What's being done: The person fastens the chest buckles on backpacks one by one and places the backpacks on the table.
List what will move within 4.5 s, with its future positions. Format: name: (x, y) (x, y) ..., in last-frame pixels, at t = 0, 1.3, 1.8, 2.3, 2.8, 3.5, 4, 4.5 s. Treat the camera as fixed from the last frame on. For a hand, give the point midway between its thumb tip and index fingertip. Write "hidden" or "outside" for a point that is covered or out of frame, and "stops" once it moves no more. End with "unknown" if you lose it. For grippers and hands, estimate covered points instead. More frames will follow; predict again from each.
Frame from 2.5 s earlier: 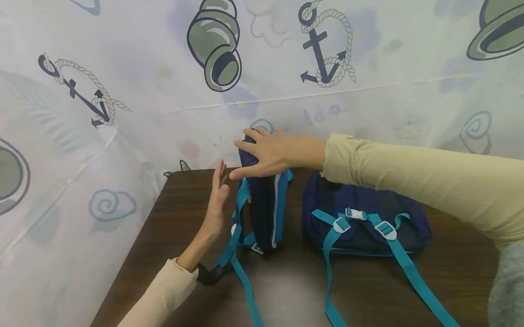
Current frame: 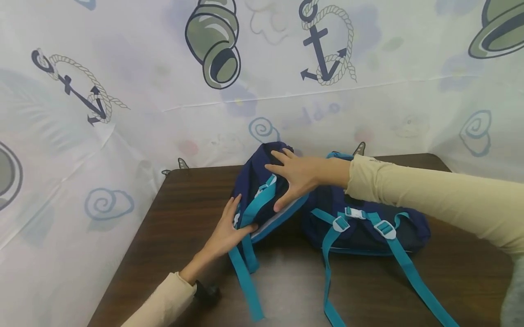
small navy backpack with teal straps: (266, 193) (244, 200) (241, 201) stops
left hand: (242, 208) (224, 216) (223, 220) (225, 222) (214, 216) (188, 235) (180, 242) (170, 222)
right hand: (263, 186) (253, 209) (251, 214) (253, 218) (246, 213) (238, 215) (236, 214) (236, 210)

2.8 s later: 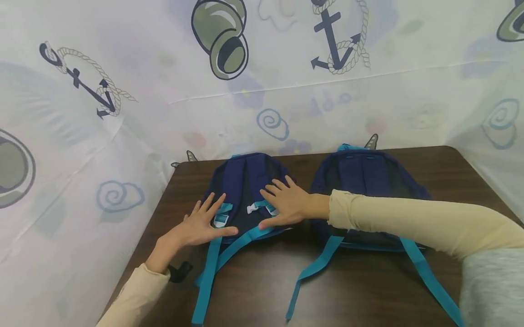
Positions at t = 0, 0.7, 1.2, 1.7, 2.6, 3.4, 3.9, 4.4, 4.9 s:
left hand: (222, 210) (196, 228) (189, 235) (179, 215) (209, 183) (230, 201) (240, 204) (245, 200) (247, 202)

